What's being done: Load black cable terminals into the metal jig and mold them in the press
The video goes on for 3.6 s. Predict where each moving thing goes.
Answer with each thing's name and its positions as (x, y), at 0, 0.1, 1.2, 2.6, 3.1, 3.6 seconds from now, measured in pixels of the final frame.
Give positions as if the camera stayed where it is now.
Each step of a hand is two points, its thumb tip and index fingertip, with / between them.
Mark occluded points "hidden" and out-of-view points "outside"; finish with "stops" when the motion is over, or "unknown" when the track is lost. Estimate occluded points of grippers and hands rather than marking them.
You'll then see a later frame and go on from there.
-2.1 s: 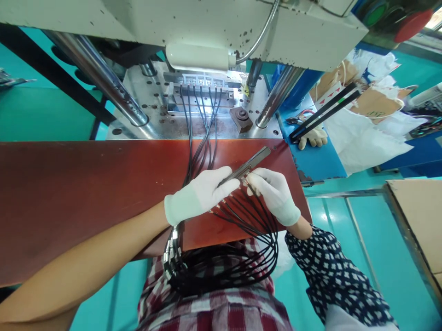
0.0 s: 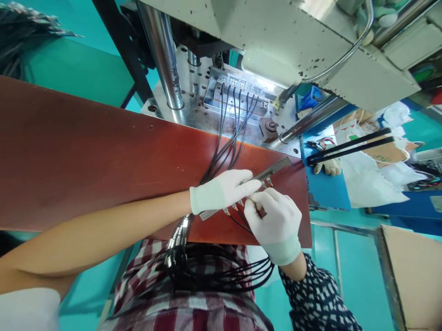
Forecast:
flat metal jig bar: (241, 86) (241, 86) (241, 86) hidden hidden (223, 102)
bundle of black cables with metal terminals: (215, 276) (215, 276) (213, 277) (200, 196) (195, 183) (194, 216)
left hand: (263, 183)/(248, 193) (262, 182)/(249, 192) (262, 180)/(243, 190) (229, 120)/(226, 131) (245, 115)/(248, 126) (254, 155)/(240, 180)
right hand: (254, 197)/(254, 207) (254, 197)/(254, 207) (234, 213)/(235, 216) unknown

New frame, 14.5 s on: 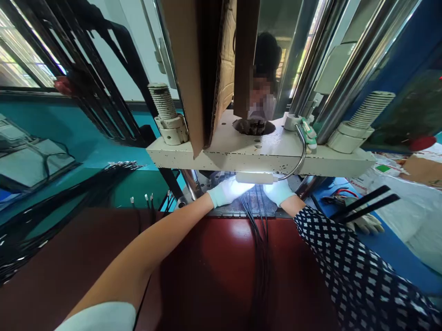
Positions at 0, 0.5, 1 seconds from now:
left hand: (243, 187)/(255, 184) (235, 184)/(243, 179) (233, 182)/(235, 178)
right hand: (260, 181)/(262, 178) (254, 182)/(253, 183) (249, 182)/(251, 183)

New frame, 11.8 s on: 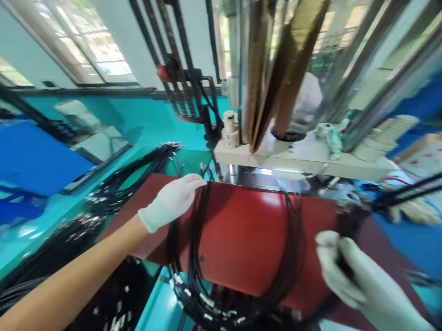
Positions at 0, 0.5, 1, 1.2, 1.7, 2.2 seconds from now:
flat metal jig bar: hidden hidden (275, 190) (262, 199) (280, 222) (280, 221)
bundle of black cables with metal terminals: (224, 324) outside outside outside outside outside
left hand: (195, 193)/(208, 187) (300, 198)/(310, 209) (273, 195)/(270, 189) (256, 202)/(251, 199) (287, 207)/(283, 230) (288, 209)/(287, 227)
right hand: (335, 235)/(314, 253) (298, 238)/(287, 239) (298, 229)/(288, 228) (305, 234)/(290, 237) (281, 251)/(290, 269) (273, 251)/(280, 269)

